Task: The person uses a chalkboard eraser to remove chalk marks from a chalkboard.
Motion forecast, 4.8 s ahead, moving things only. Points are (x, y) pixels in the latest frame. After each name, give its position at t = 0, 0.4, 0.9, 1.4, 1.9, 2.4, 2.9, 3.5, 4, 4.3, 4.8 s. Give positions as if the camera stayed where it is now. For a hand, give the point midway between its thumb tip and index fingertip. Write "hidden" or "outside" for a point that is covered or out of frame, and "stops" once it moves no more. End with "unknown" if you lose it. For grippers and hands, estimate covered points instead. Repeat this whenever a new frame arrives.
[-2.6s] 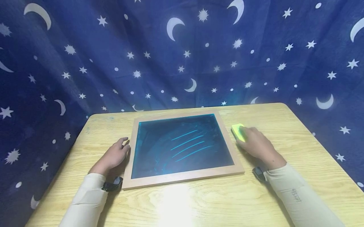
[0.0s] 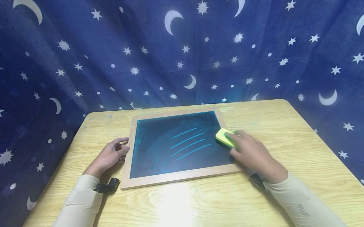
yellow chalkboard eraser: (226, 139) (225, 140) (224, 141) (219, 141) (213, 145) (205, 153) (198, 161) (198, 160) (203, 153) (207, 150) (212, 146)
right hand: (232, 142) (230, 144) (228, 144) (223, 144) (217, 148) (209, 157) (202, 165) (202, 164) (206, 157) (210, 155) (215, 151)

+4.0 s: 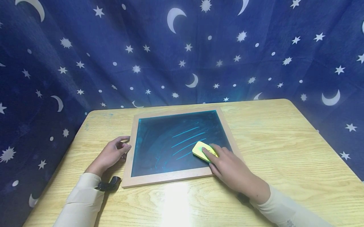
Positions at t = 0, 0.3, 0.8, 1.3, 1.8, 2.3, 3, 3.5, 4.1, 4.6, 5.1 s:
yellow chalkboard eraser: (204, 152) (209, 149) (214, 145) (216, 144) (214, 145) (209, 148) (199, 155) (195, 160) (193, 162) (196, 157) (207, 149)
right hand: (208, 157) (212, 154) (216, 151) (219, 150) (218, 150) (213, 153) (203, 161) (199, 166) (198, 167) (201, 163) (211, 155)

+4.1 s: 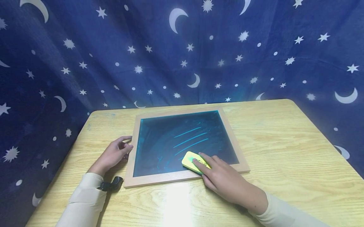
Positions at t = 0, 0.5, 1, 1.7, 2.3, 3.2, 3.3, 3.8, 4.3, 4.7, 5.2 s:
yellow chalkboard eraser: (195, 163) (198, 157) (209, 150) (206, 150) (194, 154) (186, 160) (187, 160) (196, 153) (207, 144) (214, 139) (218, 139)
right hand: (199, 168) (203, 163) (213, 156) (211, 156) (199, 160) (190, 166) (190, 166) (199, 159) (210, 150) (218, 145) (221, 143)

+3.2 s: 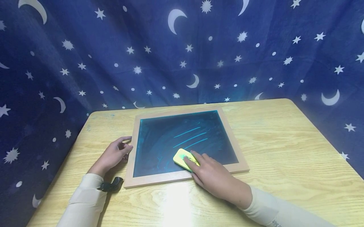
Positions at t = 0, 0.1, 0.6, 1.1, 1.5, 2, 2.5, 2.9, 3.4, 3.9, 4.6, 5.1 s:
yellow chalkboard eraser: (186, 160) (186, 160) (195, 153) (206, 144) (214, 139) (217, 138) (207, 141) (197, 149) (185, 160) (183, 161) (199, 144) (202, 142)
right hand: (189, 166) (190, 166) (199, 159) (210, 150) (217, 145) (220, 143) (210, 148) (200, 155) (188, 168) (187, 167) (202, 150) (205, 148)

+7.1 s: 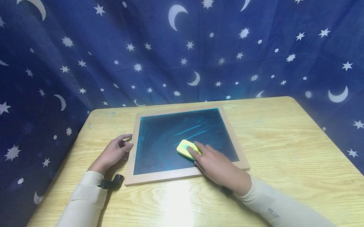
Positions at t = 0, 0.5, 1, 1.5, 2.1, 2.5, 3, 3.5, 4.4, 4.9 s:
yellow chalkboard eraser: (188, 149) (200, 141) (208, 135) (215, 131) (216, 130) (212, 131) (207, 134) (199, 140) (186, 153) (186, 151)
right hand: (192, 156) (203, 147) (211, 141) (218, 136) (219, 135) (215, 135) (209, 138) (203, 145) (191, 160) (191, 159)

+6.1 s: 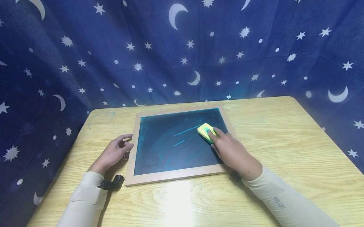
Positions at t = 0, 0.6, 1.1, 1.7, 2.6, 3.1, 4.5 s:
yellow chalkboard eraser: (208, 133) (208, 133) (202, 135) (190, 143) (176, 159) (181, 148) (192, 139)
right hand: (211, 140) (211, 140) (205, 142) (193, 151) (181, 167) (186, 155) (198, 145)

